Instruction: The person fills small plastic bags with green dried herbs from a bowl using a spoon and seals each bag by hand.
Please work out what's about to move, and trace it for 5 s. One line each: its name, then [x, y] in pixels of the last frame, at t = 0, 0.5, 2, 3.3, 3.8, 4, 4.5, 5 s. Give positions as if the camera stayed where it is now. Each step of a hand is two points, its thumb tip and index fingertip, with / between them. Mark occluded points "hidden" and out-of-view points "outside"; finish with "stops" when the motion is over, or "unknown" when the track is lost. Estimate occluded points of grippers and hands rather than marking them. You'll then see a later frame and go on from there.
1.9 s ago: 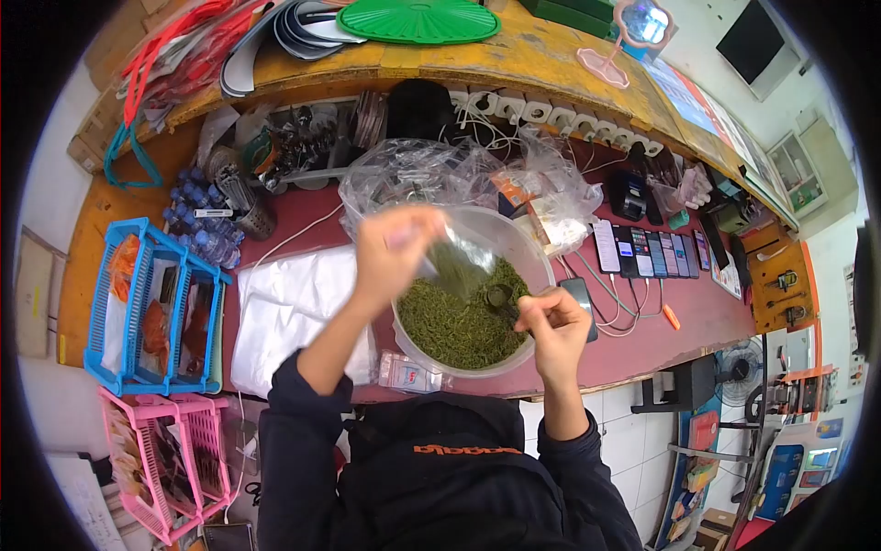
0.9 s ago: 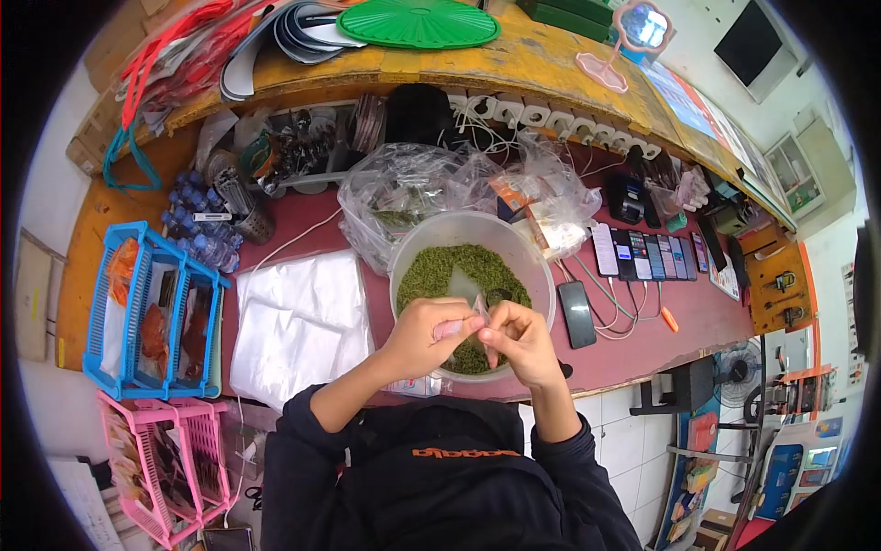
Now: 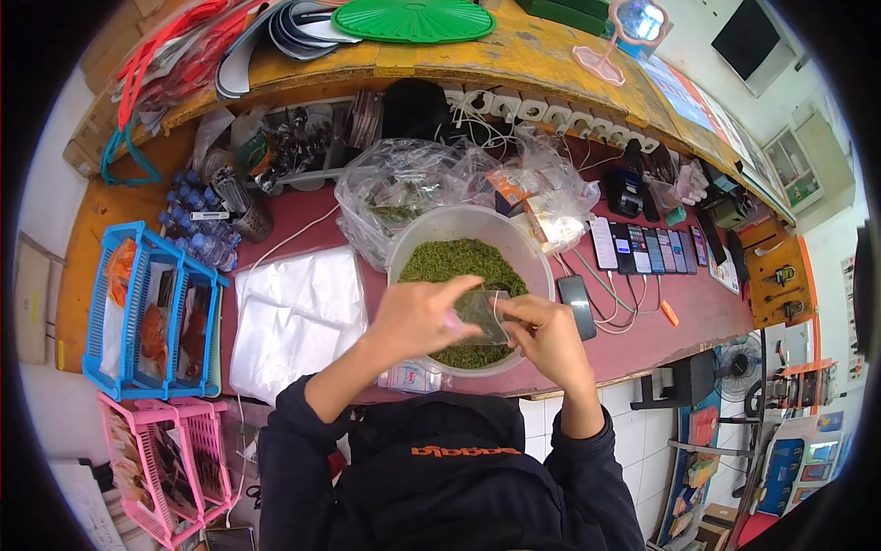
black long-handled spoon: [523, 324] [510, 301] hidden [501, 271] [501, 271] [501, 271] [501, 271] [494, 276]
bundle of empty small zip bags: [452, 321] [384, 309] [456, 320] [396, 196] [426, 294] [459, 322] [441, 316] [425, 302]
small clear zip bag: [480, 317] [417, 294] [462, 296] hidden hidden hidden hidden hidden
small clear zip bag: hidden hidden hidden hidden [485, 278] [474, 283] [472, 318] [449, 289]
left hand: [475, 326]/[472, 293] [428, 310]/[408, 274] [473, 308]/[457, 266] [416, 185]/[414, 167] [449, 281]/[454, 277] [484, 317]/[476, 316] [464, 316]/[450, 306] [452, 305]/[450, 267]
right hand: [504, 329]/[499, 307] [519, 310]/[520, 314] [471, 312]/[471, 299] [509, 296]/[511, 284] [520, 288]/[523, 286] [484, 320]/[494, 324] [500, 323]/[511, 321] [498, 272]/[490, 263]

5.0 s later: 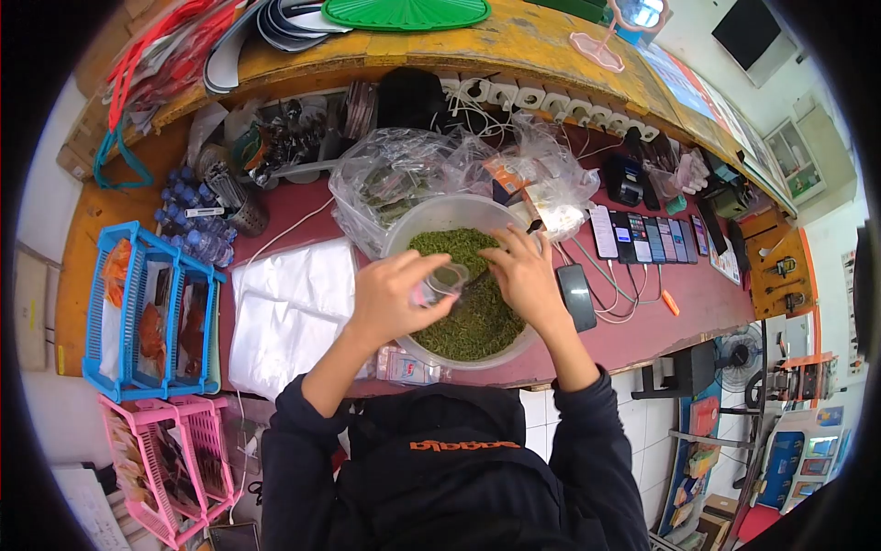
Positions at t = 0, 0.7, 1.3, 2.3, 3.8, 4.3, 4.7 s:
black long-handled spoon: [490, 267] [472, 329] [499, 296] hidden hidden [502, 287] [502, 287]
bundle of empty small zip bags: [420, 295] [378, 284] [389, 281] [414, 291] [446, 324] [455, 315] [448, 321]
small clear zip bag: [445, 281] [408, 265] [414, 263] [457, 297] hidden hidden hidden
left hand: [448, 298]/[445, 259] [412, 287]/[408, 235] [419, 285]/[411, 237] [444, 293]/[444, 258] [475, 273]/[494, 268] [484, 312]/[475, 311] [477, 314]/[460, 306]
right hand: [495, 262]/[488, 253] [485, 332]/[477, 325] [513, 305]/[507, 295] [480, 307]/[475, 293] [483, 281]/[487, 277] [488, 309]/[498, 320] [500, 302]/[514, 311]

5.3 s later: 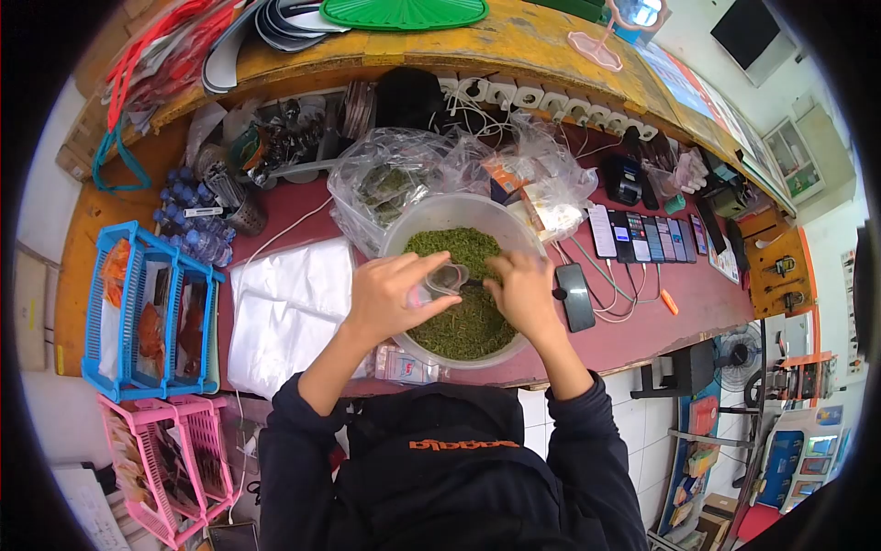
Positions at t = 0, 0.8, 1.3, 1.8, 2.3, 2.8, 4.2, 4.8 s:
black long-handled spoon: [493, 287] [493, 312] [524, 277] [513, 279] [501, 281] [501, 281] [501, 281] [493, 286]
bundle of empty small zip bags: [417, 295] [376, 284] [442, 285] [417, 295] [428, 308] [355, 193] [434, 315] [401, 289]
small clear zip bag: [445, 278] [408, 261] [459, 278] [456, 294] [470, 306] [411, 205] hidden hidden
small clear zip bag: hidden hidden hidden hidden hidden hidden [465, 308] [430, 275]
left hand: [451, 300]/[445, 255] [424, 288]/[404, 233] [477, 299]/[460, 251] [445, 297]/[450, 269] [460, 301]/[461, 296] [394, 172]/[394, 164] [463, 317]/[447, 303] [434, 296]/[426, 249]
right hand: [490, 280]/[488, 272] [501, 315]/[494, 306] [531, 288]/[524, 274] [472, 307]/[469, 294] [474, 305]/[479, 308] [521, 298]/[528, 303] [493, 312]/[507, 319] [485, 294]/[478, 284]

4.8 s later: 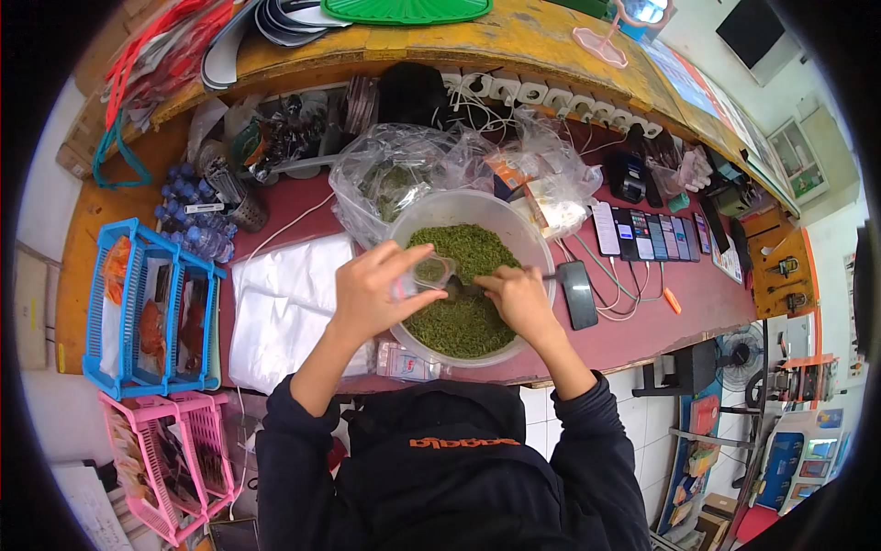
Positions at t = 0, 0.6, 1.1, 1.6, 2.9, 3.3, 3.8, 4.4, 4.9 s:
black long-handled spoon: [496, 284] [482, 312] [475, 309] [531, 276] [515, 275] stops
bundle of empty small zip bags: [402, 287] [372, 278] [377, 280] hidden [430, 313] [354, 188] [445, 328] [461, 328] [443, 302]
small clear zip bag: [432, 273] [403, 259] [410, 258] hidden [471, 310] [395, 190] hidden hidden hidden
left hand: [436, 294]/[427, 246] [421, 285]/[401, 229] [424, 287]/[404, 231] unknown
right hand: [488, 291]/[481, 282] [484, 316]/[481, 306] [475, 312]/[476, 305] [535, 281]/[536, 271] [474, 312]/[481, 311] [514, 301]/[516, 302] [479, 291]/[482, 285] [477, 320]/[488, 335] [503, 319]/[502, 305]

